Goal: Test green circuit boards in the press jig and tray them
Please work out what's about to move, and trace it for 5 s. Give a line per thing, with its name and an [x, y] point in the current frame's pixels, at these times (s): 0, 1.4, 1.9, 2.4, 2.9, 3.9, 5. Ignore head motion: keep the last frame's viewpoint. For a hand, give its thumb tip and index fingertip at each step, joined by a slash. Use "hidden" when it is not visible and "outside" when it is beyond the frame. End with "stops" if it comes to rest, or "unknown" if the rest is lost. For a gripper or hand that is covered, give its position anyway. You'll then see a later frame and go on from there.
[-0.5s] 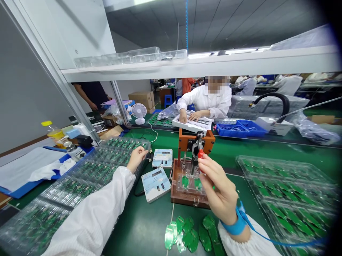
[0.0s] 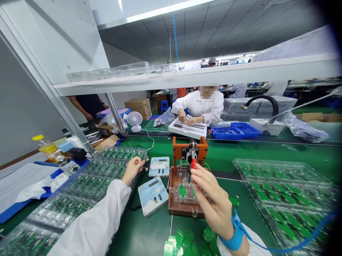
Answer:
red-handled press lever: [194, 164] [197, 172] [196, 172] [197, 172] [197, 171] [192, 124] [192, 124]
green oval circuit board: [182, 191] [182, 191] [182, 191] [182, 191] [182, 191] [184, 190] outside
green oval circuit board: [194, 193] [194, 193] [194, 193] [194, 193] [194, 193] [196, 192] outside
left hand: [147, 160]/[140, 164] [150, 162]/[142, 165] [149, 163]/[143, 166] [149, 164]/[144, 168] [150, 165]/[145, 168] [182, 192]/[184, 184] outside/[207, 246]
right hand: [197, 187]/[191, 175] [196, 184]/[191, 175] [196, 183]/[192, 176] [196, 184]/[192, 176] [198, 181]/[193, 174] [198, 189]/[195, 185] outside

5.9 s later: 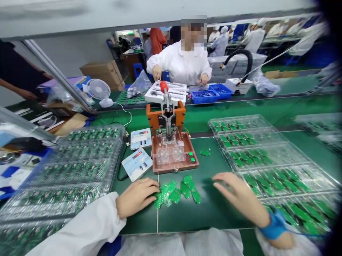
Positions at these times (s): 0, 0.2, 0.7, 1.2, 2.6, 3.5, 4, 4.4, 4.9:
red-handled press lever: [164, 87] [164, 87] [164, 87] [164, 87] [164, 84] [165, 132] [167, 133] stops
green oval circuit board: [159, 199] [158, 199] [158, 198] [166, 157] stops
green oval circuit board: [188, 181] [188, 181] [190, 178] [177, 156] stops
left hand: [156, 196]/[159, 194] [158, 208]/[155, 197] [157, 204]/[159, 193] [166, 161]/[166, 155] [146, 152]/[148, 147] [139, 149]/[141, 146] [142, 153]/[143, 144] [148, 166]/[144, 144] [146, 166]/[144, 143]
right hand: [219, 183]/[218, 178] [189, 185]/[190, 180] [190, 180]/[191, 173] [176, 158]/[174, 152] [162, 69]/[157, 81] [174, 147]/[163, 140] [171, 150]/[162, 147] [169, 152]/[164, 147] [169, 153]/[163, 147]

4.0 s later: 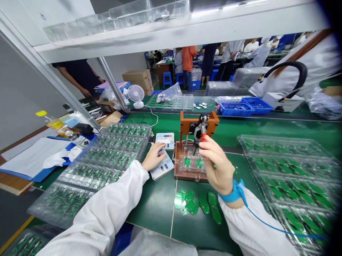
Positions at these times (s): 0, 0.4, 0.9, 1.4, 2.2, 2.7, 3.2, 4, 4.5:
left hand: [165, 154]/[167, 146] [168, 168]/[167, 146] [167, 167]/[167, 145] unknown

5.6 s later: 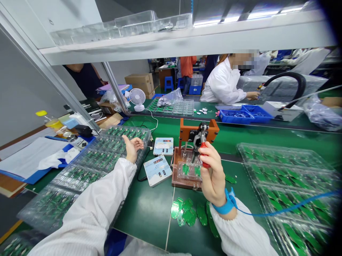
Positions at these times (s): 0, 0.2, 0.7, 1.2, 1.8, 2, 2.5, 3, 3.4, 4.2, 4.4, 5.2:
red-handled press lever: [205, 154] [205, 154] [205, 154] [203, 105] stops
green oval circuit board: [185, 169] [185, 169] [185, 169] [185, 169] [187, 172] [191, 193] [331, 204] outside hidden hidden hidden hidden
green oval circuit board: [198, 171] [198, 171] [198, 171] [198, 171] [205, 176] [202, 196] [327, 204] [317, 203] hidden hidden hidden hidden
green oval circuit board: hidden hidden hidden hidden hidden hidden hidden hidden hidden [189, 204] [192, 205] [187, 171]
green oval circuit board: hidden hidden hidden [210, 208] [210, 208] [210, 208] [210, 208] [210, 208] [210, 208] [210, 210] [212, 210] [200, 173]
left hand: [122, 134]/[140, 144] [122, 134]/[141, 145] [129, 132]/[143, 144] [152, 139]/[150, 144] [183, 171]/[183, 166] [185, 193]/[181, 189] unknown
right hand: [201, 167]/[199, 158] [201, 167]/[199, 158] [205, 167]/[199, 157] [207, 96]/[198, 101] [202, 173]/[201, 168] [199, 193]/[198, 188] [319, 202]/[316, 196] [333, 198]/[332, 194] [326, 188]/[331, 189] [213, 217]/[207, 205] [213, 217]/[208, 203] [199, 177]/[196, 168]

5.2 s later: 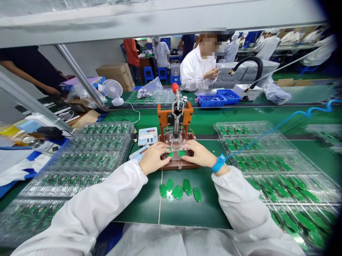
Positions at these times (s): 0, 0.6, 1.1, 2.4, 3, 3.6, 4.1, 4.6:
red-handled press lever: [176, 88] [176, 88] [176, 85] [179, 134] stops
left hand: [170, 156]/[171, 154] [145, 142]/[148, 141] [139, 141]/[142, 140] unknown
right hand: [182, 157]/[179, 150] [195, 116]/[192, 112] [168, 61]/[159, 63] [172, 147]/[166, 146] [174, 149]/[165, 152] stops

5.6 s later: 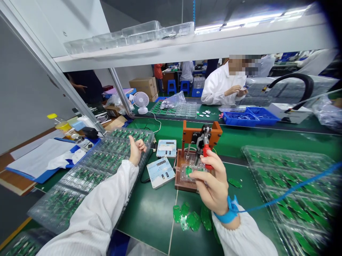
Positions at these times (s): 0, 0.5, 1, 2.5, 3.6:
red-handled press lever: [207, 156] [207, 156] [208, 157] [209, 156] [205, 107]
left hand: [131, 135]/[139, 147] [140, 135]/[138, 148] [144, 137]/[138, 148] [151, 139]/[148, 149] [188, 171]/[190, 166]
right hand: [199, 174]/[190, 177] [199, 174]/[190, 177] [199, 174]/[191, 177] [206, 167]/[201, 156] [202, 172]/[201, 168]

